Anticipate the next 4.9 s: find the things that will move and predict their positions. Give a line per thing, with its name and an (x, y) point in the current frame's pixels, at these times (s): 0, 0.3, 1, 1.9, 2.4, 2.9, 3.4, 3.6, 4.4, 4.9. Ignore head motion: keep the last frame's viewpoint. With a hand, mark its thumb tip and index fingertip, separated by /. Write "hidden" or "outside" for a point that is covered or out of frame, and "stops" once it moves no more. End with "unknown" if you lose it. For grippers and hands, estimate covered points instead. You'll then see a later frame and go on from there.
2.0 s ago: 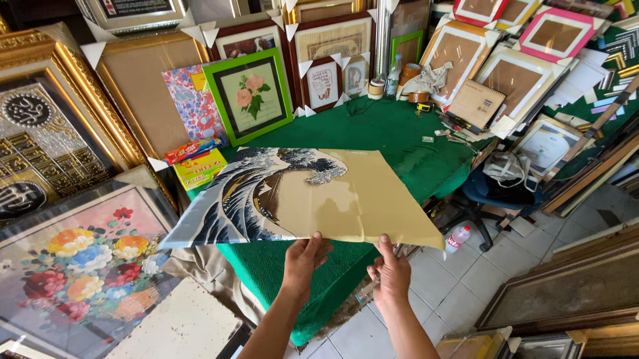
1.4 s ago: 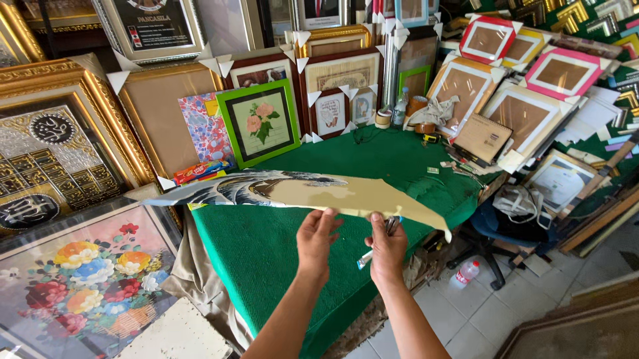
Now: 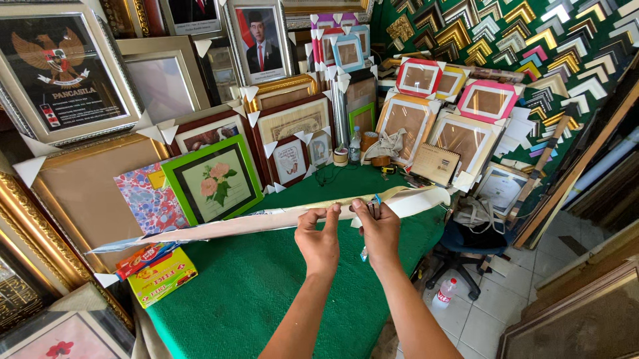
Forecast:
plywood board covered with wave-print fabric: (285, 217) (282, 216) (275, 208) (302, 301) (297, 319) (298, 322) (293, 320) (293, 321) (302, 323) (301, 269)
metal stapler with blue tips: (372, 224) (372, 212) (338, 191) outside outside outside outside outside outside (389, 303)
left hand: (338, 208)/(335, 213) (337, 201)/(336, 208) (333, 193)/(332, 196) outside outside outside outside outside outside (346, 276)/(350, 286)
right hand: (354, 201)/(359, 210) (347, 201)/(359, 220) (338, 188)/(340, 188) outside outside outside outside outside outside (374, 275)/(367, 278)

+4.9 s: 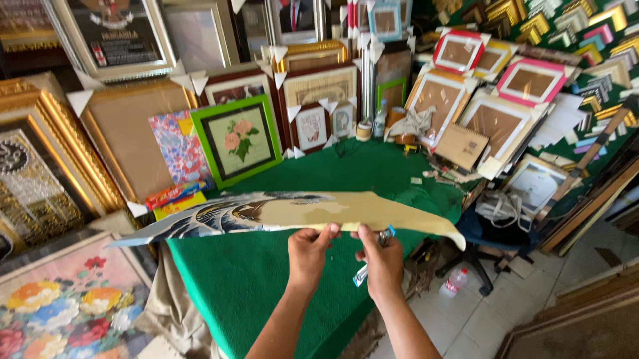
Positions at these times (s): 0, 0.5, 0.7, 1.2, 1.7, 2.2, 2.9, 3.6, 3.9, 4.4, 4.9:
plywood board covered with wave-print fabric: (295, 212) (283, 159) (280, 147) (275, 137) (266, 126) (278, 124) (272, 119) stops
metal stapler with blue tips: (373, 256) (376, 170) (374, 144) (349, 107) (347, 98) (345, 92) (341, 112) (343, 91) (340, 88) (341, 91) (360, 127)
left hand: (336, 225)/(340, 237) (343, 147)/(340, 155) (341, 131)/(338, 140) (335, 109)/(336, 119) (335, 95)/(327, 90) (324, 90)/(318, 88) (321, 81)/(315, 80) (321, 78)/(315, 77) (322, 78)/(315, 77) (317, 81)/(319, 81) (317, 89)/(323, 85)
right hand: (363, 228)/(357, 231) (359, 145)/(363, 154) (357, 131)/(359, 144) (339, 109)/(339, 99) (344, 102)/(340, 90) (339, 94)/(340, 75) (353, 72)/(344, 94) (338, 92)/(342, 88) (333, 91)/(341, 91) (336, 100)/(346, 96) (361, 101)/(362, 103)

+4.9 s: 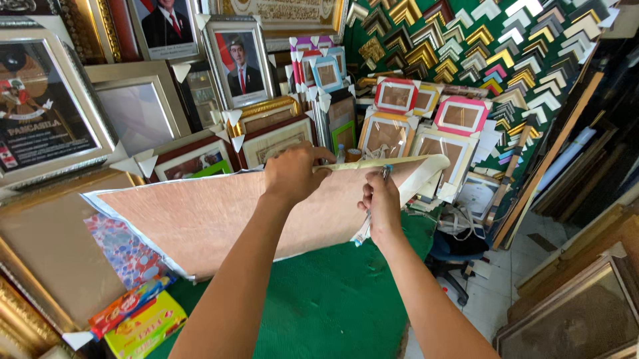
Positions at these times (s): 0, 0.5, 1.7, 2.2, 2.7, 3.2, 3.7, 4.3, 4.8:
plywood board covered with wave-print fabric: (275, 214) (303, 263) outside outside outside outside (326, 239) (285, 217) (270, 216)
metal stapler with blue tips: (372, 204) (412, 274) outside outside outside outside (477, 246) (452, 171) (449, 160)
left hand: (323, 174)/(327, 169) (363, 240)/(361, 239) outside outside outside outside (424, 189)/(409, 196) (410, 153)/(403, 158) (412, 138)/(405, 131)
right hand: (368, 178)/(368, 178) (417, 220)/(408, 230) outside outside outside outside (469, 197)/(470, 211) (424, 147)/(429, 161) (421, 137)/(426, 150)

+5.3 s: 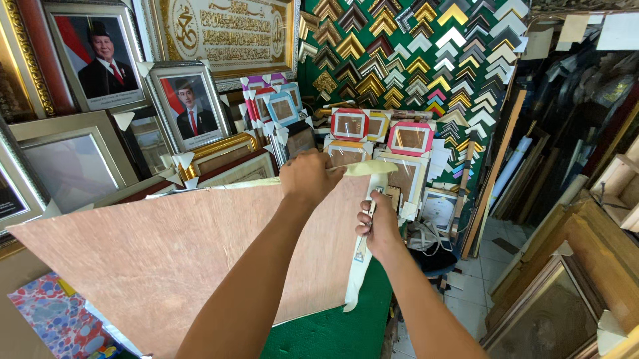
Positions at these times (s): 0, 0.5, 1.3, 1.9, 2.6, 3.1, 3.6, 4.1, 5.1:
plywood board covered with wave-print fabric: (215, 259) (211, 258) (206, 257) (214, 256) (231, 267) (227, 270) stops
metal stapler with blue tips: (367, 223) (366, 213) (354, 175) (364, 206) (398, 220) (399, 232) (391, 218) (385, 183) (394, 174)
left hand: (341, 174)/(327, 176) (343, 172)/(327, 175) (341, 172)/(329, 174) (338, 176)/(328, 176) (378, 181)/(364, 185) (374, 181)/(362, 184) (374, 180)/(363, 182) (374, 179)/(362, 180) (371, 192)/(362, 180)
right hand: (371, 189)/(368, 197) (372, 178)/(370, 194) (347, 181)/(355, 181) (360, 181)/(361, 188) (383, 182)/(395, 192) (403, 199)/(397, 198) (398, 186)/(389, 196) (381, 186)/(386, 189) (381, 182)/(378, 174)

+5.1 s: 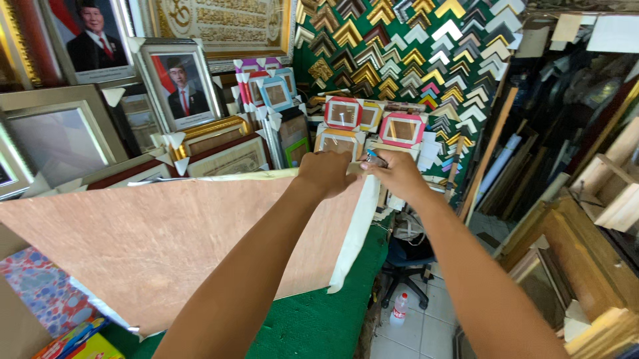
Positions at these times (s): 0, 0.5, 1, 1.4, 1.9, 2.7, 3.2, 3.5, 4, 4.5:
plywood board covered with wave-print fabric: (205, 244) (241, 252) (317, 318) outside outside outside outside outside outside outside
metal stapler with blue tips: (376, 160) (381, 148) (375, 327) outside outside outside outside outside outside outside
left hand: (353, 176)/(345, 164) (204, 232)/(204, 220) outside/(271, 358) outside outside outside outside outside outside outside
right hand: (364, 166)/(362, 158) (377, 158)/(375, 149) (368, 277)/(370, 284) outside outside outside outside outside outside outside

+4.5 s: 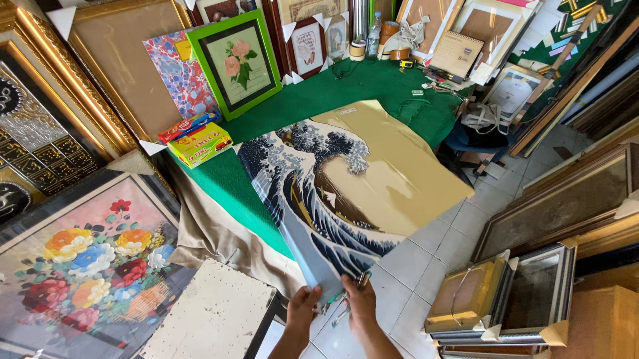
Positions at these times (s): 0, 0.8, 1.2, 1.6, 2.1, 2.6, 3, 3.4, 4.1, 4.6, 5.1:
plywood board covered with wave-print fabric: (339, 187) (337, 184) (342, 177) (379, 94) (359, 44) (343, 39) (341, 24) (338, 23) (336, 20) (339, 34) (338, 31)
metal stapler with blue tips: (351, 296) (348, 318) (364, 286) (400, 128) (332, 41) outside outside outside (273, 7) outside (295, 26)
left hand: (320, 289)/(315, 300) (330, 291)/(331, 296) (344, 264)/(351, 262) (380, 77)/(380, 99) outside outside outside outside outside outside outside
right hand: (343, 277)/(348, 277) (346, 290)/(353, 296) (372, 253)/(366, 260) (414, 63)/(410, 89) outside outside outside outside outside outside outside

